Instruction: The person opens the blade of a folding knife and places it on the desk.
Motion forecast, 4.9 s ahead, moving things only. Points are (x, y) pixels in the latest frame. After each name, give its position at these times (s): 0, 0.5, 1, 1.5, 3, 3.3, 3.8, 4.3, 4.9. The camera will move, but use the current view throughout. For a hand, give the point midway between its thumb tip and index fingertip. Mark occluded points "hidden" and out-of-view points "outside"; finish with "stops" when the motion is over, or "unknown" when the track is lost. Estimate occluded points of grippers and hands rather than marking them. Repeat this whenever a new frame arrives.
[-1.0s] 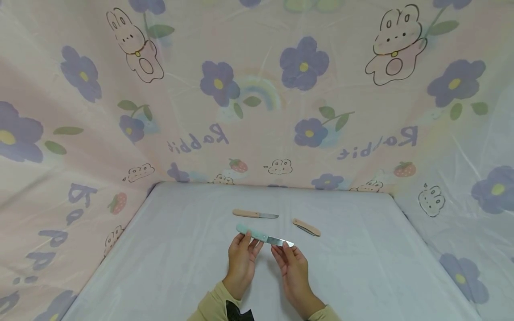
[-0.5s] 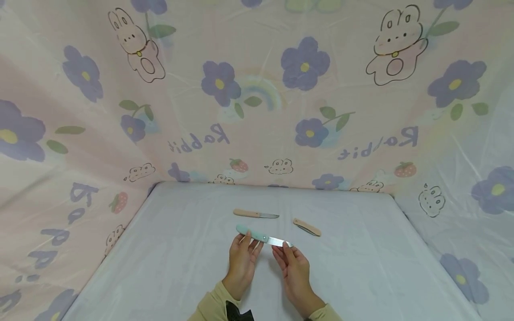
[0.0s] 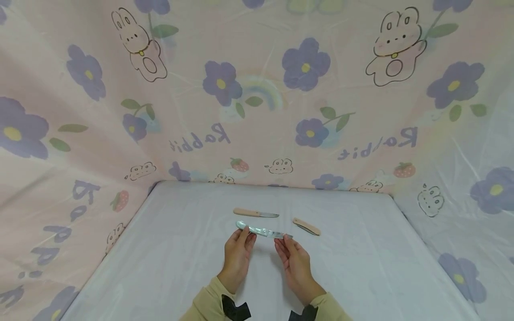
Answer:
mint green folding knife: (263, 232) (263, 227) (260, 224) (255, 223) stops
left hand: (250, 229) (245, 226) (242, 225) (241, 225) (241, 226) (249, 225) (271, 217) (293, 218) (301, 221)
right hand: (287, 237) (283, 233) (278, 229) (275, 228) (273, 229) (273, 228) (289, 226) (316, 230) (327, 235)

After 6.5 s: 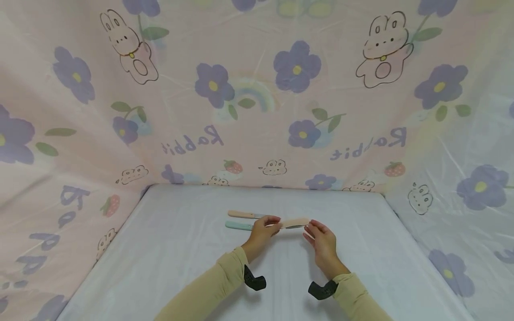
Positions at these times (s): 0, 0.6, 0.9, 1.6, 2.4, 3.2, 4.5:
pink folding knife: (296, 223) (287, 239) (284, 239) (277, 244) (273, 249) (272, 254) (261, 255)
left hand: (283, 223) (286, 244) (285, 243) (281, 239) (276, 246) (274, 249) (260, 243)
right hand: (313, 224) (299, 230) (293, 233) (285, 239) (281, 247) stops

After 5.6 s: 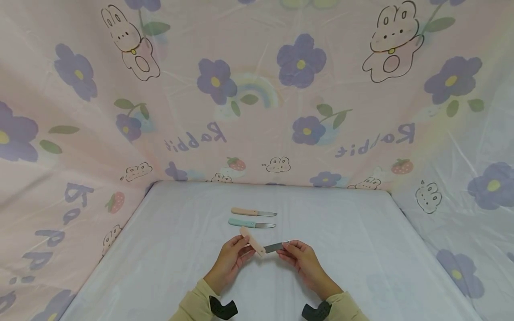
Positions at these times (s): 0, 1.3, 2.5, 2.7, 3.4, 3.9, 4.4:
pink folding knife: (259, 249) (255, 243) (251, 241) stops
left hand: (250, 239) (241, 238) (235, 240) stops
right hand: (287, 247) (282, 248) (277, 247) (277, 244) stops

